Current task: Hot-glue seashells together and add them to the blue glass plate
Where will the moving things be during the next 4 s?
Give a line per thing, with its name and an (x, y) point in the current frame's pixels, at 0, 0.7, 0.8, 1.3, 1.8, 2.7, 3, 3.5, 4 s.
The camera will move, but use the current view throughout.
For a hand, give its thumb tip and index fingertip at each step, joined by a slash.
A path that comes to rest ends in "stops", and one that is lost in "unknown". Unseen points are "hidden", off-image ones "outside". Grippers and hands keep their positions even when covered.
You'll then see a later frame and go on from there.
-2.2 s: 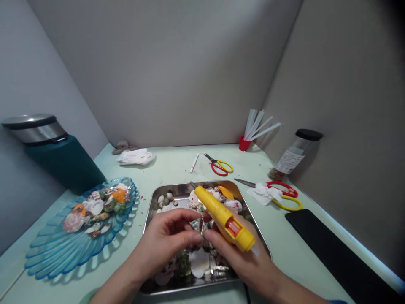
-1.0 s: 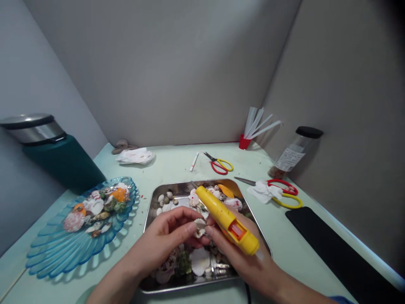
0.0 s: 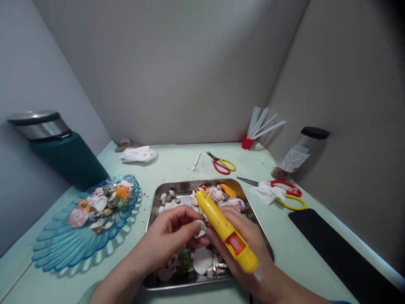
yellow hot glue gun: (226, 229) (224, 234) (224, 233) (224, 231) (226, 225) (227, 224) (226, 226) (231, 221) (230, 224)
left hand: (204, 225)/(203, 224) (209, 226)/(208, 225) (208, 226)/(207, 227) (206, 224)/(203, 225) (203, 221)/(204, 219) (202, 225)/(208, 218) (202, 226)/(206, 223) (199, 220)/(205, 215) (199, 226)/(197, 220)
right hand: (215, 238)/(218, 242) (212, 236)/(215, 239) (212, 236)/(215, 239) (214, 240)/(216, 242) (212, 232)/(210, 228) (209, 233)/(208, 224) (208, 233)/(208, 229) (211, 229)/(212, 222) (210, 232)/(207, 221)

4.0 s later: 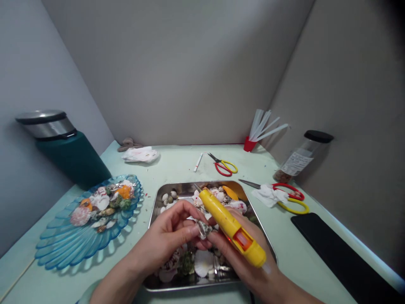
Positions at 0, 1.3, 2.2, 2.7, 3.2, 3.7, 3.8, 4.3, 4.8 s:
left hand: (202, 228)/(200, 222) (208, 235)/(204, 216) (207, 234)/(204, 215) (207, 235)/(204, 217) (206, 232)/(204, 215) (207, 233)/(205, 216) (207, 233)/(205, 217) (208, 235)/(206, 216) (209, 237)/(206, 218)

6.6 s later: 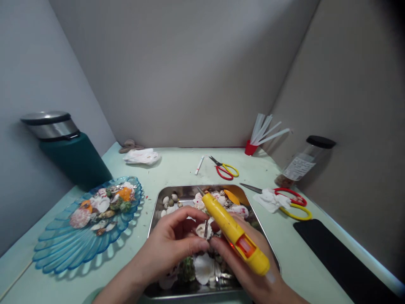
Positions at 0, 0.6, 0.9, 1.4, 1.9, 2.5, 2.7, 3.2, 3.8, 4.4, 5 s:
right hand: (216, 239)/(214, 230) (218, 242)/(215, 231) (216, 242)/(213, 228) (218, 245)/(216, 223) (217, 244)/(214, 239) (217, 240)/(214, 230) (218, 240)/(215, 232) (216, 241)/(215, 229) (218, 240)/(216, 224) (218, 242)/(216, 227) (217, 241)/(216, 229)

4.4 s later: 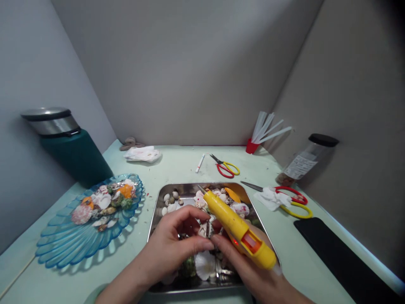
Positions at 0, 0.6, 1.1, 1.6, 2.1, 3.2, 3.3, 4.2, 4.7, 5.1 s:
small silver metal hair clip: (208, 229) (208, 228) (209, 228) (208, 229) (208, 227) (208, 227) (208, 226) (206, 225) (202, 225) (194, 221)
left hand: (213, 244)/(208, 222) (217, 246)/(210, 220) (214, 242)/(209, 221) (214, 244)/(209, 224) (214, 242)/(209, 220) (211, 238)/(208, 219) (211, 237)/(208, 216) (210, 232)/(211, 215) (205, 231)/(207, 221) (207, 225)/(206, 213)
right hand: (219, 239)/(217, 224) (219, 237)/(217, 226) (219, 237)/(216, 227) (218, 237)/(216, 235) (219, 235)/(217, 224) (218, 236)/(214, 229) (218, 237)/(215, 227) (219, 239)/(218, 223) (220, 232)/(219, 221) (220, 231)/(217, 224)

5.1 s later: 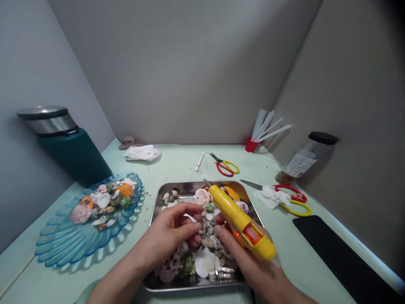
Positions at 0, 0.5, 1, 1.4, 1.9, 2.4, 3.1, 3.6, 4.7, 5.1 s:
yellow hot glue gun: (242, 222) (240, 220) (232, 222) (228, 231) (226, 244) stops
small silver metal hair clip: (193, 220) (194, 213) (184, 206) (181, 208) (179, 209) stops
left hand: (206, 224)/(205, 211) (196, 218)/(199, 202) (182, 208)/(189, 196) (180, 211)/(189, 198) (178, 212)/(187, 199) (177, 212)/(185, 197) (177, 211)/(186, 197) (178, 216)/(186, 198) stops
right hand: (219, 229)/(216, 222) (217, 229)/(213, 223) (216, 234)/(214, 235) (211, 237)/(214, 239) (213, 246)/(208, 238) (214, 249)/(208, 238) (214, 243)/(210, 235) (214, 247)/(209, 238) (213, 247)/(208, 236) (215, 248)/(210, 240)

